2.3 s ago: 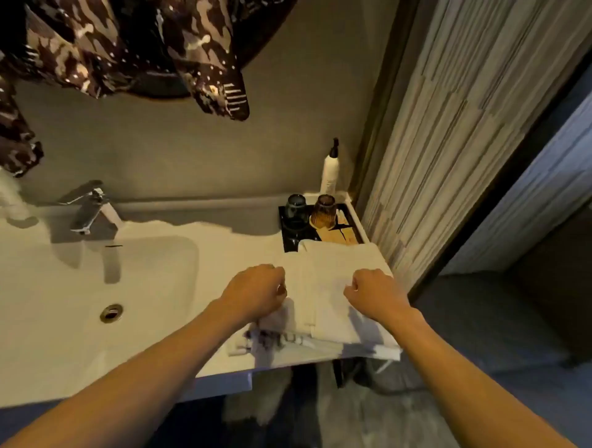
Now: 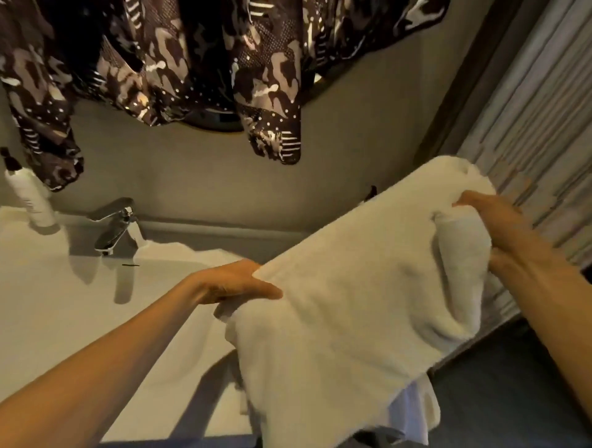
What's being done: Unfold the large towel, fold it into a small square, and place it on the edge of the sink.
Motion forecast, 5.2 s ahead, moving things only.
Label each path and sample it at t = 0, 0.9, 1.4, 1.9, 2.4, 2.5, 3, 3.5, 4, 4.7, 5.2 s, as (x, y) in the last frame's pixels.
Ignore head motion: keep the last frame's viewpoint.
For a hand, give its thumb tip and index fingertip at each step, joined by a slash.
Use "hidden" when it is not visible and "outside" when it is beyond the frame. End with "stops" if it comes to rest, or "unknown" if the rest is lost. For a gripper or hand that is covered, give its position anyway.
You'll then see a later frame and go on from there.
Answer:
large white towel: (356, 300) (342, 321) (328, 368) (323, 358) (276, 347) (274, 357) (290, 339) (290, 357) (297, 360) (293, 323) (290, 296)
left hand: (287, 300)/(276, 294) (270, 275)/(277, 271) (254, 338)/(233, 357) (243, 387)/(229, 396) (232, 350)/(244, 362) (251, 373)/(250, 374) (247, 373)/(246, 356) (267, 372)/(248, 359) (261, 423)/(251, 347) (258, 320)/(249, 329) (255, 294)/(245, 297)
right hand: (473, 195)/(474, 193) (427, 282)/(431, 273) (396, 343)/(413, 348) (385, 308)/(382, 306) (250, 371)/(246, 368) (295, 352)/(300, 335) (323, 344)/(335, 348) (313, 365)/(320, 360) (352, 378)/(337, 346) (318, 300)/(325, 302) (315, 279)/(316, 275)

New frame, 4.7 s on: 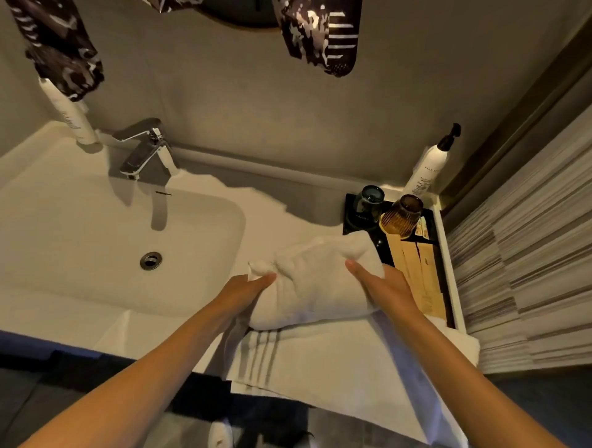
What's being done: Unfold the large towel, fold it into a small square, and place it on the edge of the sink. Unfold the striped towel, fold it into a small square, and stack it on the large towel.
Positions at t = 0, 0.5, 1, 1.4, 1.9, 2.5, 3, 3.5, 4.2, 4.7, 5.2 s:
large white towel: (314, 282) (312, 251) (261, 174) (267, 186) (272, 184) (268, 188) stops
white towel with gray stripes: (338, 369) (338, 369) (338, 369) (338, 369) (338, 369) (338, 369) (338, 369) (338, 369) (392, 368) (508, 259) (452, 204)
left hand: (274, 271)/(267, 278) (271, 243)/(263, 244) (227, 159)/(213, 162) (251, 174)/(226, 167) (265, 199)/(268, 176) (259, 192)/(262, 171) (297, 221)/(300, 218) (342, 336)/(314, 299) (356, 293)/(379, 250) (411, 231)/(409, 214) (354, 205)/(357, 211)
right hand: (347, 262)/(357, 264) (347, 237)/(350, 232) (294, 179)/(298, 181) (276, 195)/(281, 179) (274, 188)/(282, 169) (273, 191)/(276, 164) (334, 203)/(331, 198) (393, 339)/(422, 318) (412, 289)/(411, 263) (530, 115)/(507, 103) (526, 168)/(516, 148)

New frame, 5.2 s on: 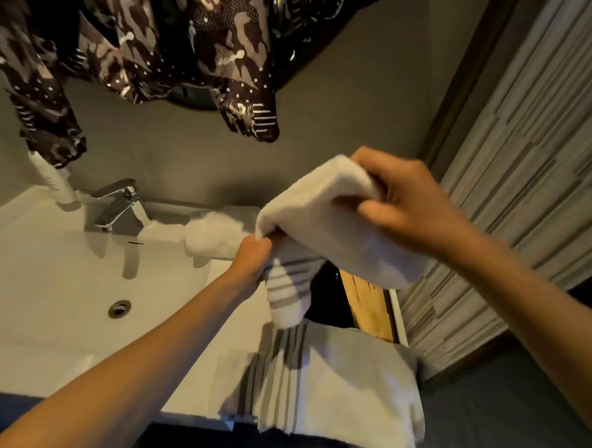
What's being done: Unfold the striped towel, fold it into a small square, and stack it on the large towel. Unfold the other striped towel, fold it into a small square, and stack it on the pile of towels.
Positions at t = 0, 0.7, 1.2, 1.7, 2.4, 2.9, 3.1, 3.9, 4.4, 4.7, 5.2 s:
white towel with gray stripes: (328, 226) (333, 263) (318, 304) (314, 237) (254, 337) (213, 243) (226, 212) (236, 225) (233, 221) stops
white towel with gray stripes: (338, 383) (338, 383) (338, 383) (338, 383) (338, 383) (338, 383) (338, 383) (338, 383) (338, 383) (338, 383) (325, 406)
left hand: (284, 236)/(289, 241) (307, 267)/(309, 231) (290, 222)/(286, 225) (266, 225)/(260, 194) (235, 264)/(242, 276) (148, 217)/(184, 221) (195, 195)/(193, 198) (225, 219)/(226, 217) (221, 216)/(223, 210) (252, 258)/(255, 260) (305, 369)/(274, 371)
right hand: (353, 198)/(347, 187) (364, 177)/(350, 165) (363, 243)/(339, 248) (353, 270)/(354, 238) (246, 288)/(250, 291) (217, 209)/(220, 201) (229, 192)/(244, 200) (234, 214)/(243, 204) (236, 203)/(248, 199) (310, 250)/(315, 266) (355, 376)/(384, 372)

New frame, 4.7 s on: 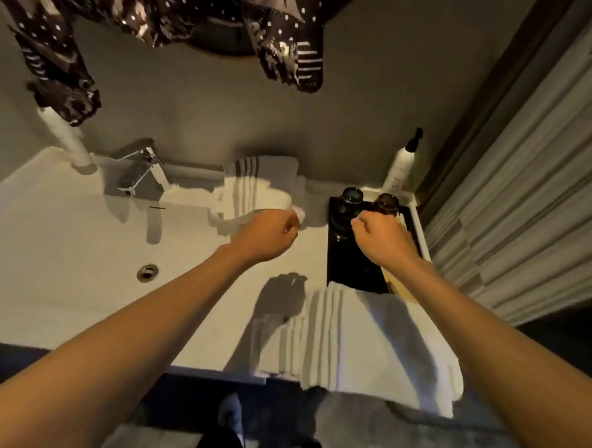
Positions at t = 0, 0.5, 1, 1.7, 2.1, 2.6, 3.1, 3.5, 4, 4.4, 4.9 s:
white towel with gray stripes: (375, 344) (360, 330) (377, 309) (386, 309) (423, 311) (335, 332) (334, 333) (330, 344) (315, 351) (319, 351) (318, 356)
left hand: (293, 227)/(295, 228) (351, 338)/(314, 338) (403, 343)/(398, 305) (389, 305)/(384, 309) (262, 331)/(268, 339) (310, 360)/(306, 359) (307, 349)/(276, 311) (320, 331)/(318, 332) (315, 379)/(293, 404) (319, 408)/(291, 401) (304, 403)/(276, 378)
right hand: (356, 218)/(360, 235) (398, 345)/(426, 341) (424, 283)/(418, 306) (405, 298)/(400, 297) (461, 277)/(463, 275) (425, 335)/(424, 345) (435, 359)/(441, 348) (385, 343)/(395, 342) (340, 370)/(337, 346) (386, 390)/(406, 396) (378, 403)/(377, 410)

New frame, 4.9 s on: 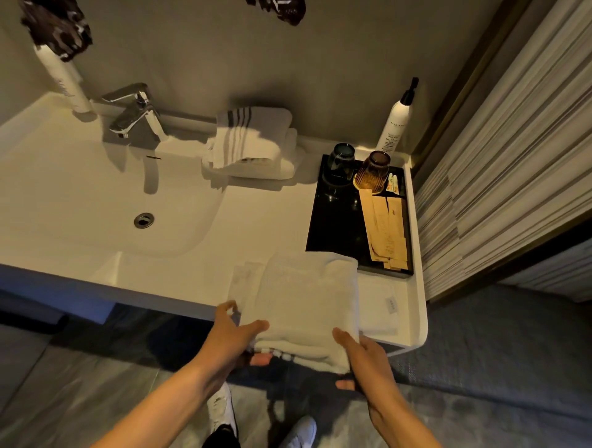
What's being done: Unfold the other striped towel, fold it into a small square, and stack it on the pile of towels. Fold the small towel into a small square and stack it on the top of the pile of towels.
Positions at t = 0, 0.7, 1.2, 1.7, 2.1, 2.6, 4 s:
white towel with gray stripes: (305, 309) (316, 275) (322, 258) (267, 161) (225, 90) (240, 103) (247, 114)
left hand: (268, 324)/(247, 305) (283, 262)/(277, 273) (315, 269)/(288, 255) (254, 198)/(250, 207) (223, 111)/(223, 111) (246, 121)/(248, 102) (271, 290)/(264, 289)
right hand: (338, 330)/(337, 337) (339, 284)/(339, 277) (343, 259)/(354, 269) (292, 178)/(297, 164) (259, 101)/(262, 102) (251, 106)/(260, 102) (347, 300)/(345, 292)

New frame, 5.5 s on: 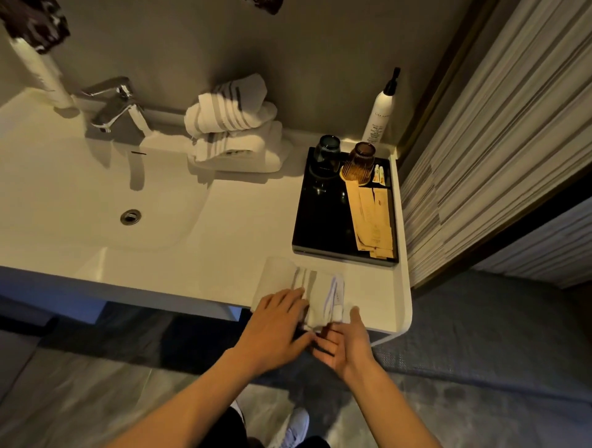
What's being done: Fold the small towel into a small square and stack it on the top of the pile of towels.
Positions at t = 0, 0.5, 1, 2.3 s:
small striped white towel: (303, 291) (301, 292) (305, 289) (255, 115)
left hand: (312, 333)/(307, 306) (269, 279)/(263, 283) (276, 293)/(285, 283) (218, 93)/(219, 103)
right hand: (347, 307)/(318, 321) (318, 306)/(319, 291) (316, 294)/(320, 274) (228, 96)/(233, 92)

